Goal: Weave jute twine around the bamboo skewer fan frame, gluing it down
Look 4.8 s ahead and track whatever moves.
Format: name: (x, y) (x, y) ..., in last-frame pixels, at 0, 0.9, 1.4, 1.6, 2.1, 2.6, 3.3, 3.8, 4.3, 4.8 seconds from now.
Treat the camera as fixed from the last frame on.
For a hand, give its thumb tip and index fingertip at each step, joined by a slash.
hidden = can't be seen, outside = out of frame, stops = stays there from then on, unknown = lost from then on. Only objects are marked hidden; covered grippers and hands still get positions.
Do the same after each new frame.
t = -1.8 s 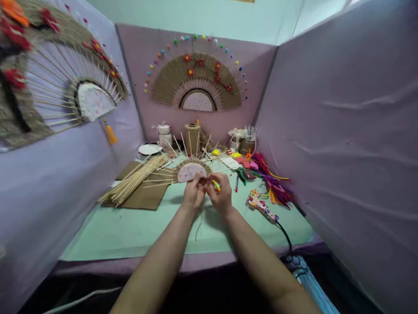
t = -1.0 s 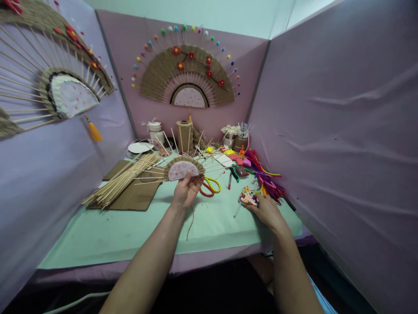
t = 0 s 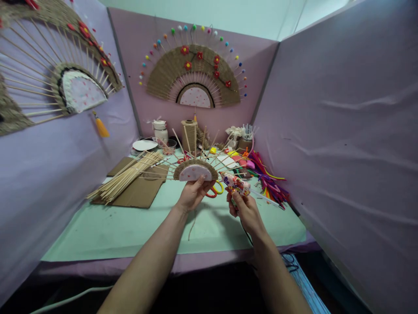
floral patterned hot glue gun: (236, 185) (233, 188) (233, 188) (233, 188) (234, 188) (237, 191) (241, 196) (248, 202) stops
left hand: (205, 175)/(205, 171) (205, 175)/(204, 171) (204, 176)/(204, 172) (205, 176)/(205, 172) (205, 176)/(205, 173) (204, 175)/(204, 173) (196, 171)/(196, 171) (201, 172)/(202, 170) stops

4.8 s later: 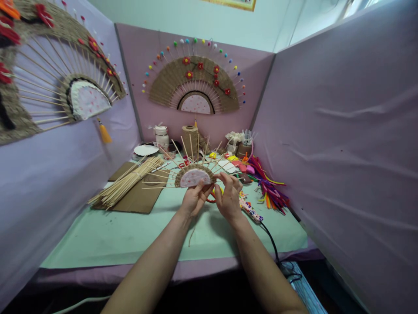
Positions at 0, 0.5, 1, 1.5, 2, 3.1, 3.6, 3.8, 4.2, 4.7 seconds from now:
right hand: (217, 185)/(219, 172) (219, 183)/(223, 171) (217, 182)/(214, 176) (220, 181)/(217, 177) (219, 181)/(216, 180) (214, 184)/(215, 177) (221, 183)/(221, 190) (216, 181)/(218, 178) (213, 174)/(214, 173) (214, 176)/(219, 178)

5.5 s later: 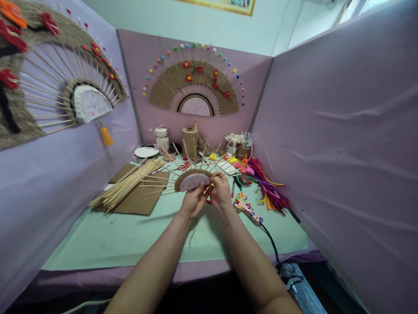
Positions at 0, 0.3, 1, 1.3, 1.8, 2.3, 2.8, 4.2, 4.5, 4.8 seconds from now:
right hand: (212, 178)/(217, 175) (209, 178)/(215, 173) (211, 177)/(212, 176) (214, 178)/(216, 177) (215, 179)/(217, 180) (216, 178)/(218, 180) (216, 178)/(218, 182) (222, 173)/(221, 170) (214, 178)/(217, 174) (217, 179)/(221, 175)

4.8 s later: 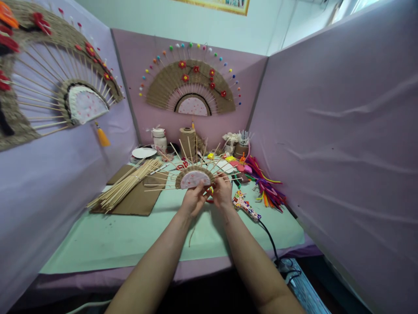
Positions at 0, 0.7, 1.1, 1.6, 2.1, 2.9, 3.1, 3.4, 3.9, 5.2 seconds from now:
small bamboo skewer fan frame with jute weave: (195, 177) (196, 177) (196, 178) (197, 178) (197, 178) (198, 173) (199, 172) (187, 168) (198, 171) (181, 168)
left hand: (204, 181)/(204, 178) (205, 181)/(205, 179) (206, 182)/(206, 180) (208, 182)/(207, 180) (208, 182)/(208, 180) (194, 175)/(195, 174) (190, 175)/(193, 173) (179, 175)/(180, 172) (191, 178)/(191, 174) (175, 177)/(174, 174)
right hand: (215, 178)/(219, 174) (216, 178)/(219, 175) (215, 178)/(218, 176) (215, 179)/(218, 181) (219, 174)/(217, 179) (211, 173)/(212, 177) (214, 172)/(214, 176) (238, 172)/(239, 170) (201, 176)/(200, 178) unknown

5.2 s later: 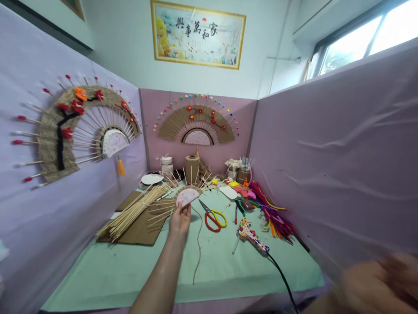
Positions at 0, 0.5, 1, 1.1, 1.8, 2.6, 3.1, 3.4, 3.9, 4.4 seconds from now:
small bamboo skewer fan frame with jute weave: (187, 194) (189, 194) (179, 190) (180, 191) (184, 191) (186, 192) (192, 196) (193, 198) (198, 205) (200, 217)
scissors with red and yellow handles: (213, 217) (213, 217) (213, 217) (213, 217) (218, 197) (223, 194) stops
loose length of jute twine: (199, 241) (199, 241) (199, 241) (195, 269) (209, 216) (211, 204) (214, 201) (211, 198) stops
left hand: (181, 203)/(180, 200) (183, 203)/(181, 200) (172, 199)/(172, 196) (173, 199)/(172, 196) (177, 200)/(176, 197) (179, 198)/(180, 194) (182, 201)/(183, 198) (183, 202)/(185, 199) (188, 206)/(190, 203) (187, 218)/(193, 216)

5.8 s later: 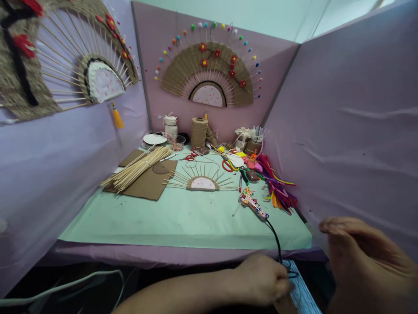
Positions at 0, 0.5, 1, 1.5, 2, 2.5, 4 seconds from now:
piece of white lace ribbon: hidden hidden hidden (242, 131) (243, 129) (258, 93) (223, 174)
left hand: (289, 286)/(282, 294) (273, 225)/(277, 235) (244, 164)/(250, 161) (218, 169)/(219, 172) (218, 171)/(220, 175) (219, 171)/(219, 176) (224, 170)/(224, 175)
right hand: (328, 224)/(339, 229) (316, 205)/(310, 216) (229, 178)/(221, 169) (235, 146)/(238, 144) (247, 122)/(248, 121) (265, 78)/(266, 74) (233, 142)/(233, 143)

